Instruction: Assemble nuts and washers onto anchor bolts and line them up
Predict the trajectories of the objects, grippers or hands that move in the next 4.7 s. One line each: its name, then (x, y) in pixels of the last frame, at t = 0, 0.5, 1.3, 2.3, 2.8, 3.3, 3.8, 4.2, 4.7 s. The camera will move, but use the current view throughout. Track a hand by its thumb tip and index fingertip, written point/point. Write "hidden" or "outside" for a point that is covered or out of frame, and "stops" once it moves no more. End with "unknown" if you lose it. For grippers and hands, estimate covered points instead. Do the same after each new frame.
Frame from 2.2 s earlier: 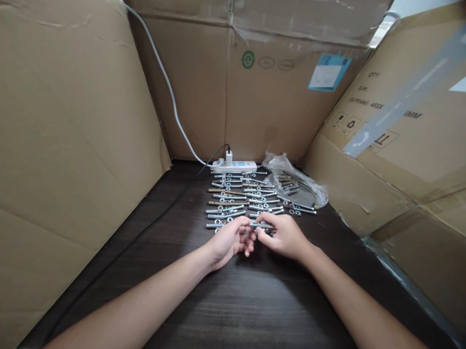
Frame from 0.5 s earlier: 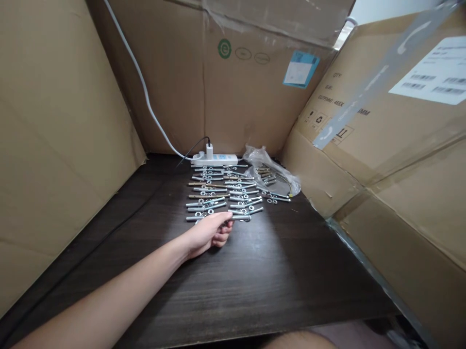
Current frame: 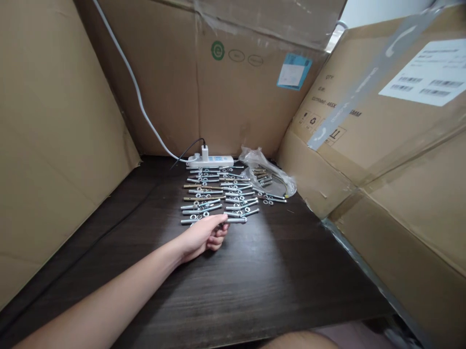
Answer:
silver anchor bolt: (234, 220) (230, 218) (232, 219) (229, 216) (232, 220) (233, 219) (268, 203) (271, 203) (274, 203)
left hand: (228, 216)/(225, 229) (223, 215)/(221, 224) (224, 211)/(225, 223) (227, 215)/(223, 226) (231, 217)/(224, 227) (230, 217)/(222, 227) (261, 201)/(258, 207) (262, 202)/(264, 202) (267, 201)/(267, 200)

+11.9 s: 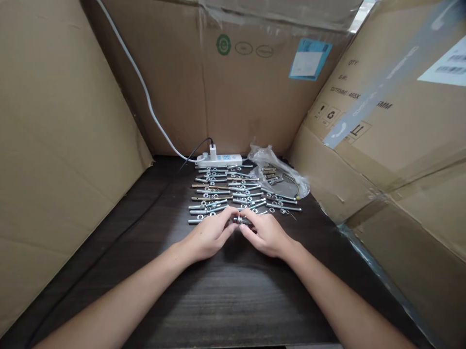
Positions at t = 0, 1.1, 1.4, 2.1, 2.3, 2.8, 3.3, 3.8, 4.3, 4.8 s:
left hand: (236, 225)/(241, 219) (238, 224)/(242, 224) (239, 222)/(234, 236) (238, 220)/(232, 237) (237, 221)/(239, 221) (239, 225)/(241, 226) (237, 223)/(242, 223) (237, 225)/(243, 222) stops
right hand: (242, 227)/(236, 220) (241, 227)/(241, 225) (240, 229)/(241, 226) (240, 230)/(240, 226) (241, 230)/(241, 224) (243, 227)/(241, 222) (243, 229)/(241, 224) (245, 228)/(241, 223) (246, 227)/(244, 223) (246, 227)/(245, 225)

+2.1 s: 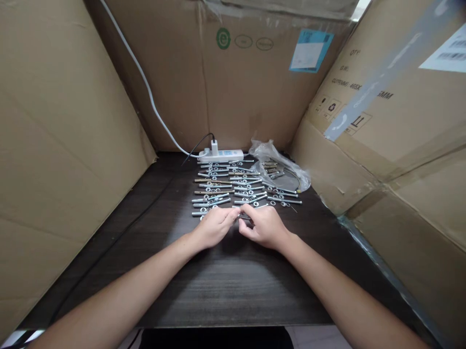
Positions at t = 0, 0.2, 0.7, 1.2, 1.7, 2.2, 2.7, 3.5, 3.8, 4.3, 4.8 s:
left hand: (239, 211)/(233, 228) (238, 212)/(240, 212) (239, 216)/(242, 217) (238, 214)/(243, 214) (238, 215)/(243, 213) (239, 216)/(242, 211) (243, 219)/(244, 211) (236, 210)/(238, 217) (237, 210)/(239, 220) (238, 214)/(240, 219) (236, 221)/(242, 221)
right hand: (241, 221)/(241, 217) (242, 221)/(242, 215) (244, 218)/(242, 214) (244, 220)/(241, 216) (245, 220)/(242, 214) (247, 218)/(245, 215) (247, 218)/(246, 216) (240, 223)/(232, 211) (240, 219)/(234, 211) (245, 222)/(236, 217) (246, 221)/(240, 217)

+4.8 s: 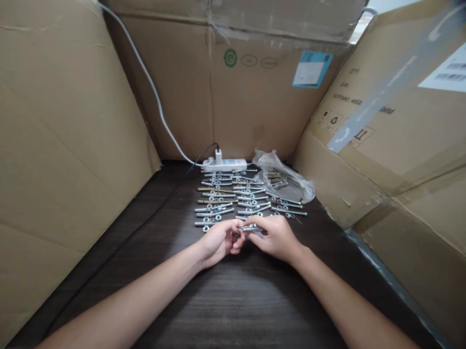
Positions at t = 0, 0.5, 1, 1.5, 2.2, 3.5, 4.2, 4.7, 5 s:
silver anchor bolt: (251, 229) (250, 230) (249, 232) (249, 227) (245, 229) (284, 218) (285, 218) (291, 215) (291, 217)
left hand: (241, 233)/(247, 232) (243, 235)/(246, 231) (242, 224)/(244, 229) (241, 227)/(240, 233) (248, 224)/(242, 231) (279, 218)/(277, 218) (278, 217)/(276, 216) (280, 217)/(279, 216) (295, 233)/(296, 235)
right hand: (251, 232)/(244, 228) (251, 232)/(244, 229) (250, 233)/(241, 228) (247, 232)/(246, 230) (249, 234)/(243, 226) (300, 219)/(293, 216) (300, 220)/(294, 217) (313, 207)/(304, 206) (315, 209)/(306, 210)

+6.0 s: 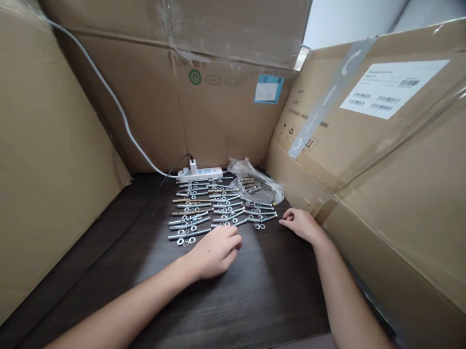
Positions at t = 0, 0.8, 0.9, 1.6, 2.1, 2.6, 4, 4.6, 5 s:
silver anchor bolt with nut and washers: hidden hidden hidden (252, 196) (220, 234) (220, 235) (222, 234) (225, 235) (227, 233)
left hand: (235, 248)/(237, 251) (202, 245)/(209, 248) (202, 243)/(207, 247) (202, 239)/(210, 236) (210, 240)/(218, 231) (210, 237)/(216, 236) (210, 235)/(209, 249) (206, 240)/(212, 234) (206, 240)/(212, 230)
right hand: (281, 221)/(284, 220) (263, 197)/(259, 197) (258, 193)/(253, 191) (249, 199)/(248, 196) (216, 238)/(213, 236) (215, 239)/(212, 237) (218, 241)/(217, 236) (219, 242)/(217, 237) (221, 239)/(220, 234)

